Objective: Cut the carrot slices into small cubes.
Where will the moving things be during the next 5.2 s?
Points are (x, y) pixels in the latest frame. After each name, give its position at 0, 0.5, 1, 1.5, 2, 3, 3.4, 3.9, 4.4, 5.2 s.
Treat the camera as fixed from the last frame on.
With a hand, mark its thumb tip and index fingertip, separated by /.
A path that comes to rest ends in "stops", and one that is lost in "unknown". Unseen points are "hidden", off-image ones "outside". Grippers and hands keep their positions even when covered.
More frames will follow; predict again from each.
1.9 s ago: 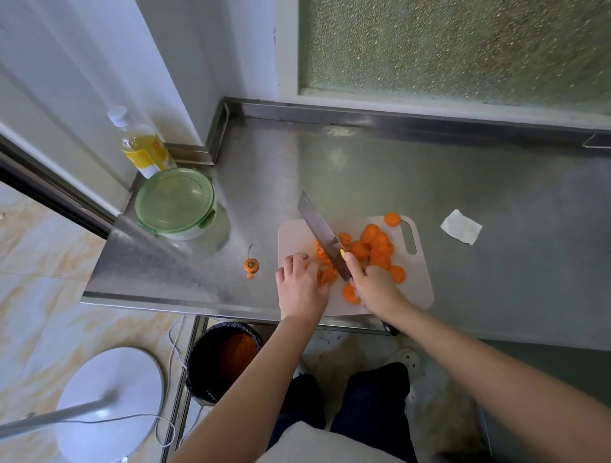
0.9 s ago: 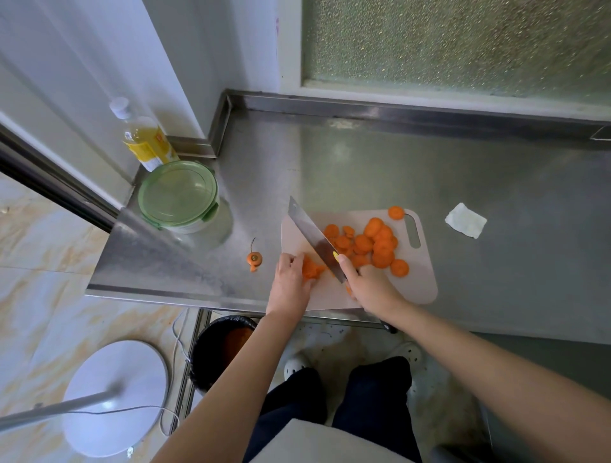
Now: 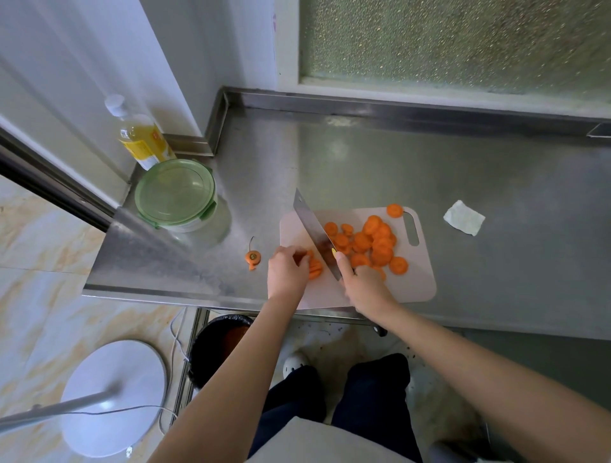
kitchen knife with black handle: (322, 240) (320, 239) (318, 245) (311, 243) (310, 241) (315, 245) (313, 244) (308, 239) (316, 236) (315, 254)
right hand: (336, 252)/(348, 292) (335, 252)/(346, 294) (332, 257)/(343, 301) (325, 255)/(337, 295) (323, 257)/(333, 297) (333, 258)/(335, 291) (333, 260)/(338, 283) (322, 251)/(331, 291) (332, 243)/(340, 284) (334, 271)/(337, 291)

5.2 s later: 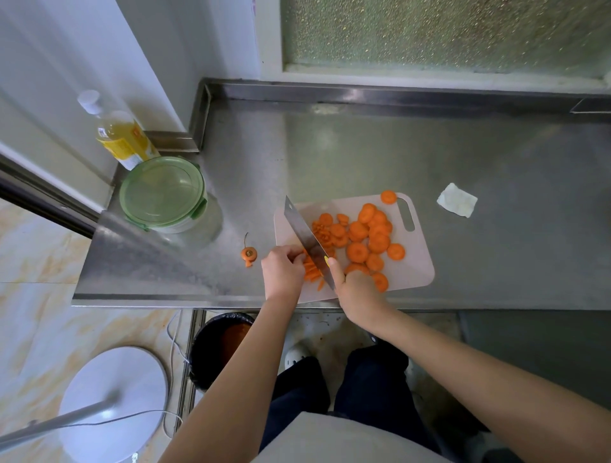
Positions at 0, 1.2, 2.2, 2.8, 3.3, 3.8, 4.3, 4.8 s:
kitchen knife with black handle: (312, 246) (304, 239) (307, 240) (327, 229) stops
bunch of carrot strips: (311, 268) (309, 269) (304, 265) (306, 261) (307, 265) (310, 257) (310, 262) (307, 256)
left hand: (299, 255)/(302, 251) (297, 257)/(301, 254) (307, 274)/(304, 249) (316, 270)/(292, 231) (316, 278)/(305, 252) (317, 277)/(315, 274) (307, 270)/(305, 263) (319, 288)/(311, 287)
right hand: (333, 262)/(337, 282) (325, 247)/(340, 279) (325, 245)/(343, 281) (341, 233)/(354, 273) (338, 240)/(349, 279) stops

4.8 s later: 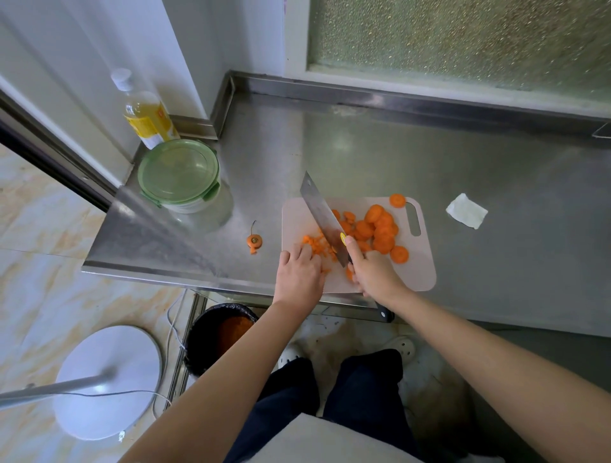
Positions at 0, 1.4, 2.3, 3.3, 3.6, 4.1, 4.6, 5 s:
kitchen knife with black handle: (330, 226) (339, 225) (319, 231) (305, 240) (299, 235) (304, 227) (304, 220) (307, 236)
bunch of carrot strips: (311, 249) (307, 244) (303, 249) (306, 257) (307, 257) (306, 258) stops
left hand: (319, 282)/(312, 279) (315, 289)/(319, 273) (305, 251)/(292, 236) (294, 250)/(297, 248) stops
right hand: (345, 235)/(352, 274) (353, 235)/(357, 272) (333, 238)/(345, 281) (337, 265)/(342, 251) (317, 252)/(327, 276) (320, 234)/(335, 269) (320, 225)/(332, 263) (319, 246)/(328, 277)

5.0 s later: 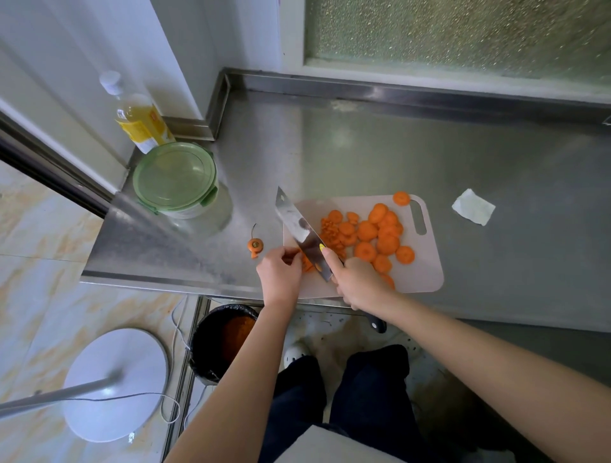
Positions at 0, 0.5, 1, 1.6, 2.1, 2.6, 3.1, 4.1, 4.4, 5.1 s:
kitchen knife with black handle: (309, 240) (304, 240) (301, 237) (315, 230) (315, 238) (313, 240) (304, 239) (325, 224) (356, 205) (405, 191)
bunch of carrot strips: (305, 263) (306, 264) (306, 263) (306, 262) (304, 257) (304, 256) (302, 256) (314, 245) (338, 252) (338, 252)
small stack of carrot slices: (335, 217) (335, 217) (335, 217) (335, 217) (335, 217) (335, 217) (335, 217) (335, 217) (335, 217) (352, 219)
left hand: (295, 253)/(298, 251) (295, 253)/(298, 251) (296, 254)/(302, 252) (297, 252)/(303, 252) (306, 266)/(301, 248) (300, 263)/(306, 252) (296, 265)/(303, 264) (305, 260)/(316, 255) (316, 247)/(315, 238) (351, 222)/(358, 210)
right hand: (322, 250)/(332, 281) (341, 278)/(352, 241) (325, 257)/(324, 276) (332, 239)/(344, 276) (333, 247)/(350, 288) (331, 248)/(346, 291) (320, 252)/(330, 281) (344, 237)/(353, 277) (371, 219)/(380, 260) (421, 207)/(422, 248)

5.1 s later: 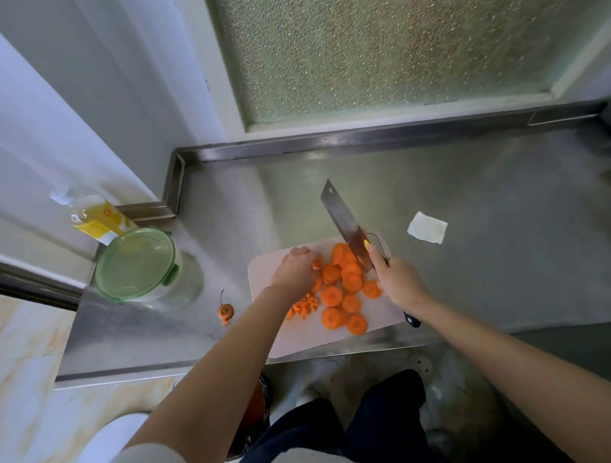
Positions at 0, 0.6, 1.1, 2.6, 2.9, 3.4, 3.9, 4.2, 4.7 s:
kitchen knife with black handle: (352, 232) (356, 233) (361, 233) (367, 232) (365, 232) (356, 232) (281, 285) (271, 299) (289, 286)
bunch of carrot strips: (302, 307) (302, 307) (302, 307) (302, 307) (302, 307) (302, 307) (288, 306) (293, 300) (292, 295)
small stack of carrot slices: (316, 263) (318, 260) (331, 255) (336, 252) (337, 256) (303, 254) (240, 304) (236, 313) (269, 315)
left hand: (314, 268)/(319, 255) (314, 258)/(318, 255) (327, 273)/(334, 265) (333, 261)/(338, 247) (335, 260)/(341, 250) (312, 255)/(310, 247) (249, 303)/(244, 299) (246, 310)/(241, 307) (281, 313)/(271, 309)
right hand: (370, 244)/(380, 283) (371, 246)/(384, 283) (376, 247)/(390, 285) (382, 246)/(393, 281) (380, 246)/(388, 283) (372, 246)/(383, 284) (298, 294)/(315, 332) (285, 312)/(307, 341) (304, 296)/(321, 333)

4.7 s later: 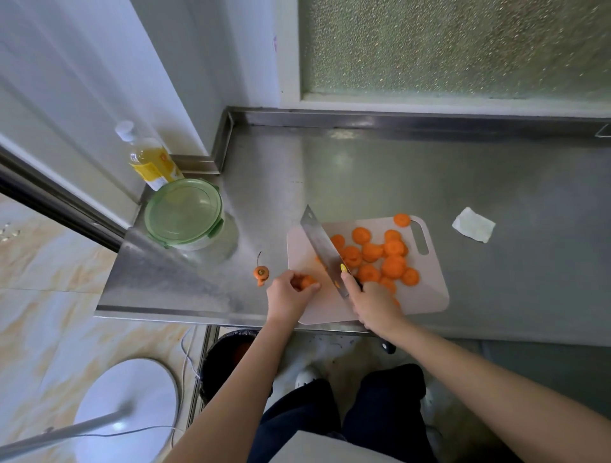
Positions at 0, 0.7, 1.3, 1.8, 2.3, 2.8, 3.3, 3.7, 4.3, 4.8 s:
kitchen knife with black handle: (329, 258) (318, 263) (311, 263) (306, 258) (311, 257) (314, 256) (306, 262) (300, 260) (305, 250) (307, 262)
right hand: (343, 270)/(355, 308) (331, 276)/(346, 312) (341, 285)/(345, 272) (334, 289)/(344, 275) (327, 273)/(341, 300) (334, 263)/(346, 304) (328, 268)/(339, 295) (317, 276)/(331, 300) (323, 253)/(336, 293) (322, 263)/(340, 300)

